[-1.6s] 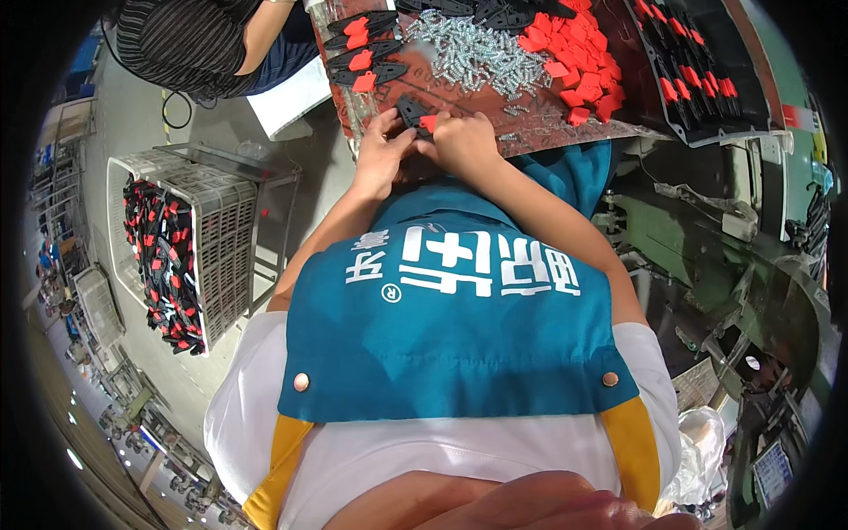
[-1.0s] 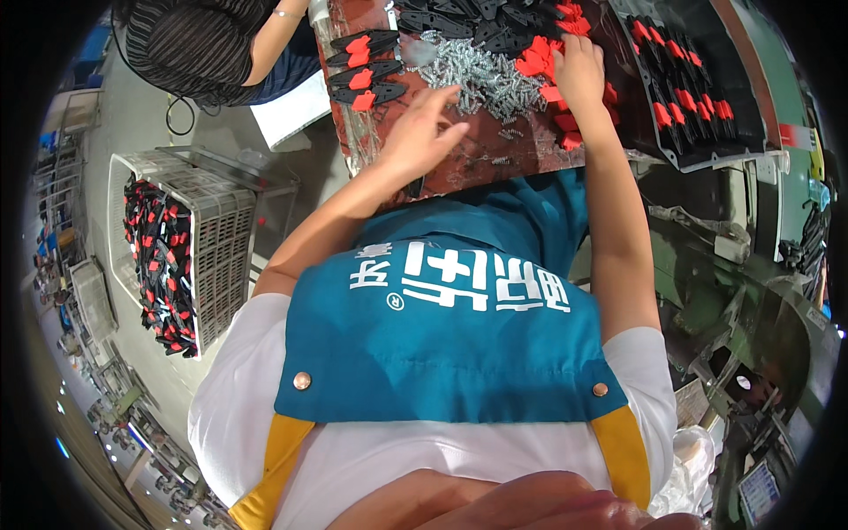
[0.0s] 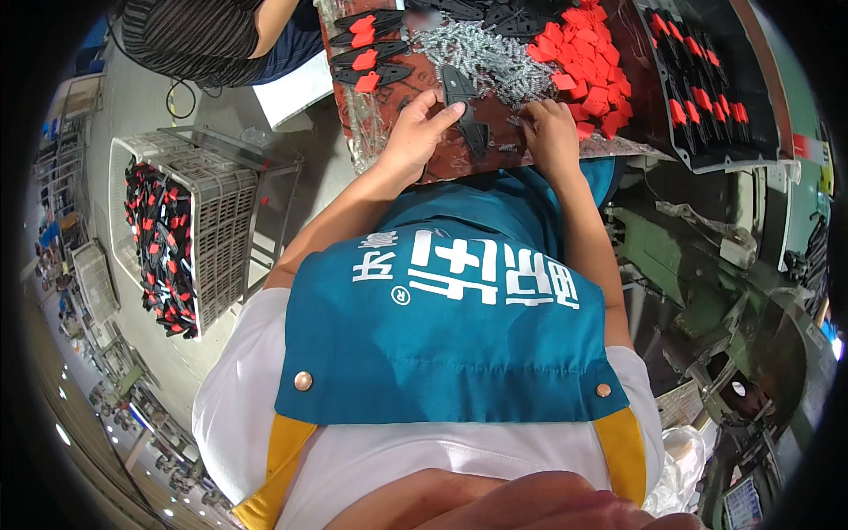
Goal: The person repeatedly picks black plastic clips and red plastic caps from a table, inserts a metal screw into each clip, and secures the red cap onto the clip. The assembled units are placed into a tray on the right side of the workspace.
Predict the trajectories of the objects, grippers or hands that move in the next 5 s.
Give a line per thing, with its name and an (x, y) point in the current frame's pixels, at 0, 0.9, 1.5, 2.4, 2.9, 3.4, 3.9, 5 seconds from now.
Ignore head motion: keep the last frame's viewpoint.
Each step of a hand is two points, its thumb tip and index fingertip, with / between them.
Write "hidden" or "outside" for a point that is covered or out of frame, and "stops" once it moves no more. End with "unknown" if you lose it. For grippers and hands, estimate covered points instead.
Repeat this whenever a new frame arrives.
black plastic clip: (465, 113) (472, 123) (483, 121) (472, 143) (439, 140) (395, 137) stops
red plastic cap: hidden hidden (583, 129) (509, 137) (479, 126) (429, 135) (422, 142) hidden
left hand: (461, 105)/(462, 100) (473, 118)/(475, 107) (473, 114)/(473, 110) (478, 139)/(482, 128) (462, 128)/(459, 133) (400, 138)/(385, 117) (409, 127)/(399, 100) (460, 101)/(458, 93)
right hand: (526, 120)/(529, 114) (497, 123)/(497, 118) (583, 135)/(594, 123) (512, 148)/(513, 135) (468, 153)/(492, 114) (411, 152)/(444, 127) (541, 49)/(546, 41) (498, 124)/(513, 117)

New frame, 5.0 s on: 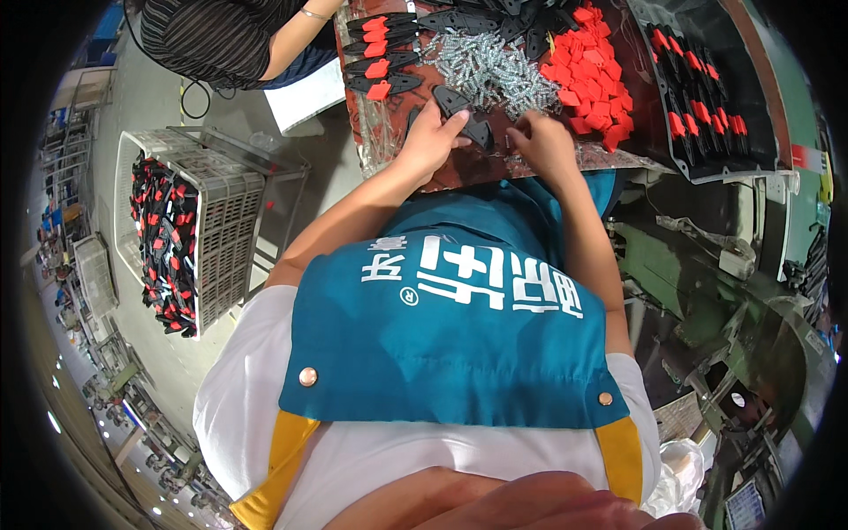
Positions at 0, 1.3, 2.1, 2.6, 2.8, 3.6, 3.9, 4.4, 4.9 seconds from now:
black plastic clip: (462, 117) (483, 130) (482, 127) (472, 123) (476, 122) (473, 121) (483, 134) (484, 145) (456, 123)
small metal spring: hidden (500, 129) (495, 124) (490, 119) (494, 114) (494, 113) hidden hidden hidden
red plastic cap: hidden hidden (565, 94) (554, 101) (531, 116) (518, 118) (512, 135) (499, 146) (477, 123)
left hand: (468, 110)/(466, 102) (481, 126)/(483, 116) (476, 123)/(478, 116) (468, 118)/(470, 111) (472, 113)/(473, 111) (472, 113)/(474, 111) (484, 136)/(483, 121) (479, 147)/(486, 132) (451, 126)/(460, 128)
right hand: (504, 134)/(518, 127) (507, 133)/(509, 133) (564, 103)/(574, 102) (546, 106)/(559, 97) (528, 126)/(528, 107) (518, 133)/(515, 123) (515, 151)/(514, 140) (497, 163)/(497, 152) (456, 145)/(488, 132)

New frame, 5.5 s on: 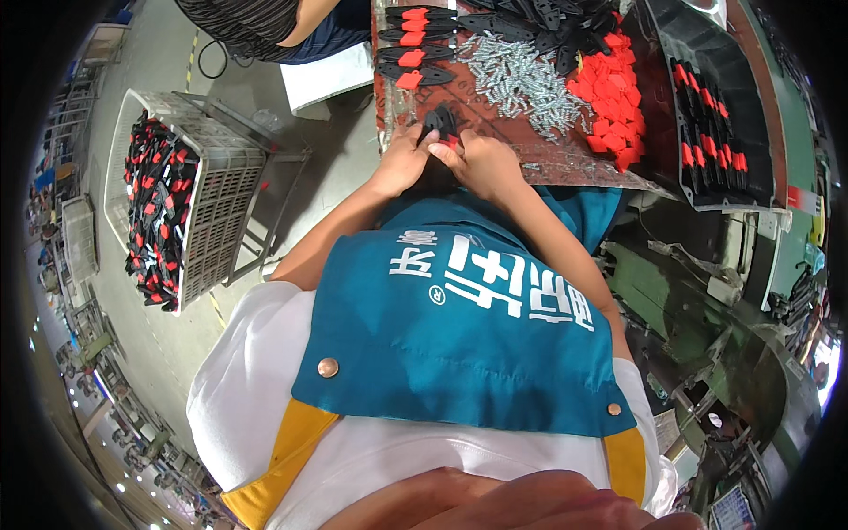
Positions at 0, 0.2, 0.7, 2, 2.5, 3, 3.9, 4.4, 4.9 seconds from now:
black plastic clip: hidden hidden (495, 19) (492, 134) (502, 139) (510, 135) (515, 144) (514, 141) (507, 133)
red plastic cap: hidden hidden hidden hidden hidden (604, 147) (605, 154) (580, 148) (564, 135)
left hand: (434, 138)/(426, 128) (432, 135)/(423, 119) (418, 119)/(408, 95) (477, 121)/(482, 117) (487, 132)/(488, 123) (492, 127)/(490, 122) (499, 136)/(498, 130) (498, 132)/(496, 127) (489, 121)/(490, 116)
right hand: (436, 146)/(469, 151) (493, 93)/(515, 102) (504, 36)/(517, 28) (512, 142)/(518, 142) (509, 145)/(507, 139) (597, 142)/(609, 138) (588, 154)/(609, 153) (563, 146)/(563, 138) (551, 132)/(551, 121)

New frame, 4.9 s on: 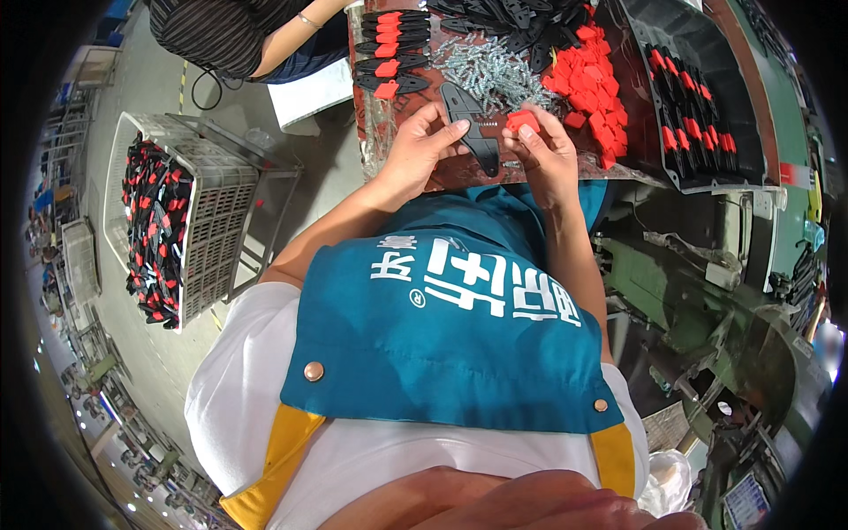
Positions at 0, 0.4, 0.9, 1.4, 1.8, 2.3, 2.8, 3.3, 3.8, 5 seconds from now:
black plastic clip: (470, 129) (469, 126) (480, 138) (477, 128) (441, 128) (396, 126) (409, 121) stops
red plastic cap: (522, 122) (509, 130) (496, 147) (489, 129) (464, 128) (414, 137) (423, 145) (423, 145) hidden hidden
black plastic clip: hidden hidden hidden hidden hidden hidden (551, 39) (546, 58) (423, 129) (488, 130)
left hand: (462, 122)/(464, 117) (466, 122)/(464, 117) (468, 151)/(469, 132) (463, 125)/(469, 126) (422, 115)/(429, 108) (404, 141)/(399, 127) (388, 128)/(374, 107) (444, 111)/(461, 108) (418, 113)/(426, 109) (485, 134)/(480, 125)
right hand: (524, 127)/(524, 116) (511, 140)/(514, 130) (495, 159)/(502, 152) (477, 145)/(502, 120) (453, 143)/(478, 131) (417, 147)/(443, 134) (533, 55)/(553, 55) (522, 75)/(545, 66) (563, 136)/(566, 132) (506, 138)/(506, 134)

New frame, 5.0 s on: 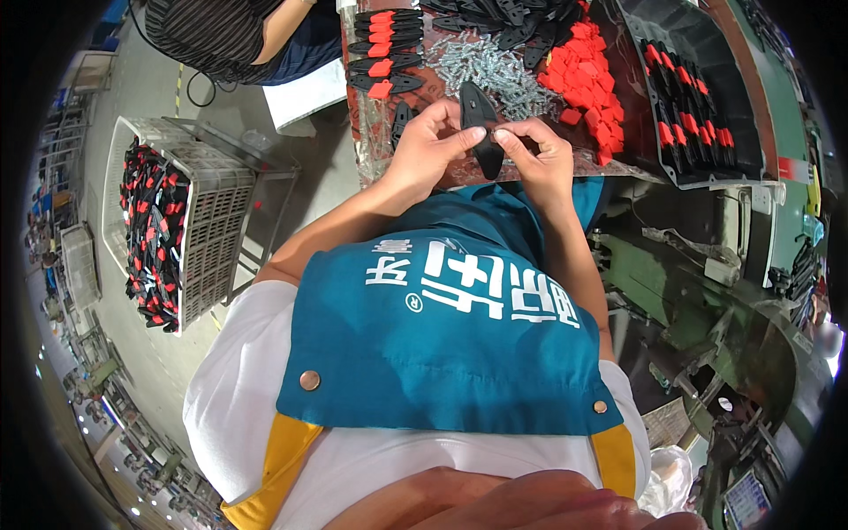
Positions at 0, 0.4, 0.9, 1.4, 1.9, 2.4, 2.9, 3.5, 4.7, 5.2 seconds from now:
black plastic clip: (401, 121) (401, 121) (401, 121) (401, 121) (401, 121) (401, 121) (401, 121) (401, 121) (384, 136) (377, 131)
black plastic clip: (481, 129) (487, 126) (476, 130) (463, 124) (460, 120) (467, 126) (462, 125) (458, 129) (408, 118) (401, 111)
small metal spring: (493, 130) (489, 125) (490, 128) (486, 122) (483, 114) hidden hidden hidden hidden hidden
red plastic cap: hidden (572, 116) (566, 108) (541, 111) (512, 118) (499, 131) (489, 132) (484, 126) (422, 124) (420, 122)
left hand: (479, 132)/(473, 124) (471, 124)/(467, 117) (468, 125)/(467, 118) (465, 119)/(461, 115) (460, 116)/(458, 110) (473, 133)/(468, 119) (466, 129)/(467, 108) (468, 120)/(475, 117) (389, 144)/(373, 111) (382, 129)/(352, 95)
right hand: (500, 136)/(500, 132) (576, 117)/(578, 111) (564, 117)/(571, 106) (546, 121)/(533, 104) (514, 125)/(513, 105) (502, 142)/(502, 126) (493, 139)/(496, 125) (485, 138)/(503, 120) (428, 140)/(440, 128) (527, 54)/(542, 44)

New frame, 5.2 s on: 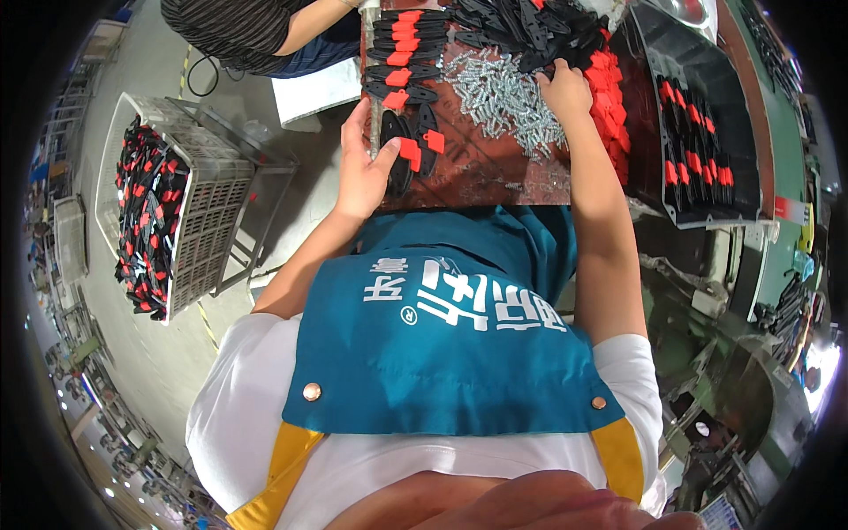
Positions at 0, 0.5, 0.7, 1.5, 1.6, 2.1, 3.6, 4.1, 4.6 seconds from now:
black plastic clip: hidden (574, 57) (581, 56) (453, 150) (454, 152) (463, 156) (471, 154) (461, 143) (472, 156)
small metal spring: hidden hidden hidden hidden hidden (511, 127) (487, 154) (478, 141) hidden
red plastic cap: hidden hidden hidden hidden hidden hidden (566, 111) (501, 143) (494, 160)
left hand: (394, 141)/(367, 102) (440, 139)/(427, 96) (451, 140)/(445, 99) (453, 144)/(458, 136) (458, 146)/(462, 139) (458, 152)/(467, 139) (468, 151)/(472, 142) (462, 142)/(463, 129) (472, 161)/(474, 143)
right hand: (544, 77)/(559, 68) (550, 78)/(574, 71) (552, 75)/(577, 71) (515, 133)/(520, 122) (512, 134)/(517, 120) (512, 130)/(515, 124) (554, 113)/(560, 109) (508, 151)/(508, 145) (493, 175)/(499, 166)

